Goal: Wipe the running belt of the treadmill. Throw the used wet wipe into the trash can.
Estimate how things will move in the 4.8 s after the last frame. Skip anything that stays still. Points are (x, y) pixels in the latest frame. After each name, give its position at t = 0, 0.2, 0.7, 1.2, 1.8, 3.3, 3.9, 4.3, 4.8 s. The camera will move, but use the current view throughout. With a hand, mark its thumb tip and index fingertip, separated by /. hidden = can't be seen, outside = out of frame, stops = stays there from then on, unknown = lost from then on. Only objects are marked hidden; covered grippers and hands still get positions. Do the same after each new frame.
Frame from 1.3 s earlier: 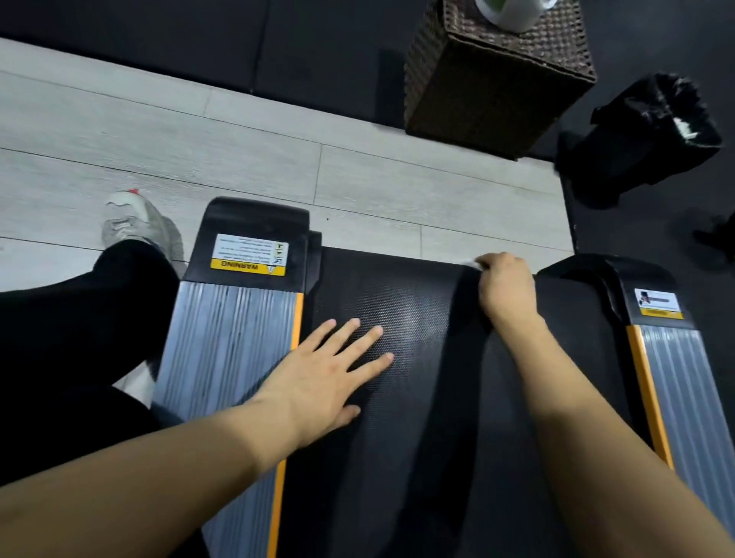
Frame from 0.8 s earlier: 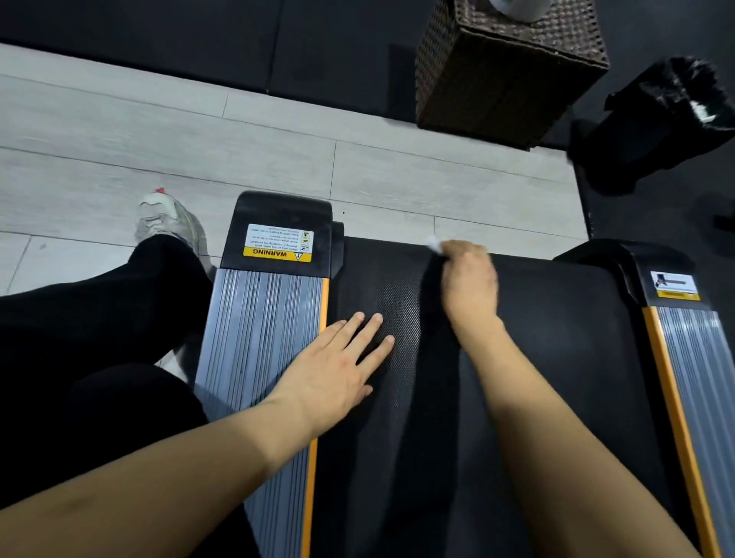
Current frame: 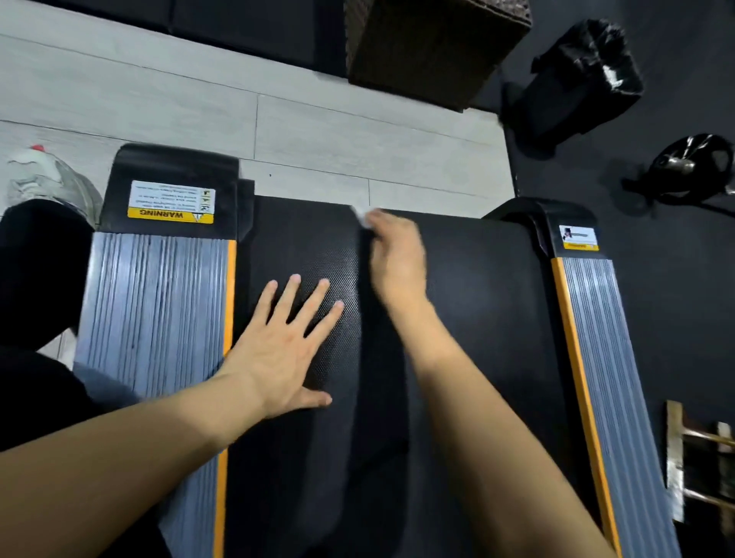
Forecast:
crumpled white wet wipe: (362, 215) (424, 225) (414, 265) (364, 318) (310, 342) outside hidden hidden hidden
left hand: (338, 391)/(341, 293) (341, 400)/(339, 296) (342, 400)/(339, 297) (335, 401)/(338, 301) (250, 430)/(258, 344) unknown
right hand: (383, 245)/(367, 226) (439, 241)/(432, 226) (432, 289)/(418, 275) (373, 345)/(354, 324) (331, 374)/(314, 350) unknown

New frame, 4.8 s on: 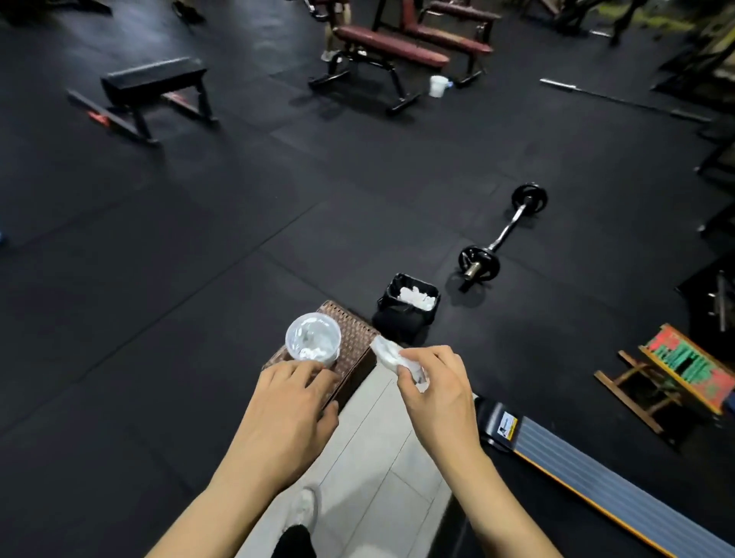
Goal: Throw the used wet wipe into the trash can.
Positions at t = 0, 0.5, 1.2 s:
crumpled white wet wipe: (396, 358) (427, 301) (448, 247)
left hand: (330, 407)/(331, 392) (376, 294)/(377, 296) (432, 238)/(427, 246)
right hand: (403, 371)/(400, 358) (434, 317)/(433, 301) (454, 251)/(453, 249)

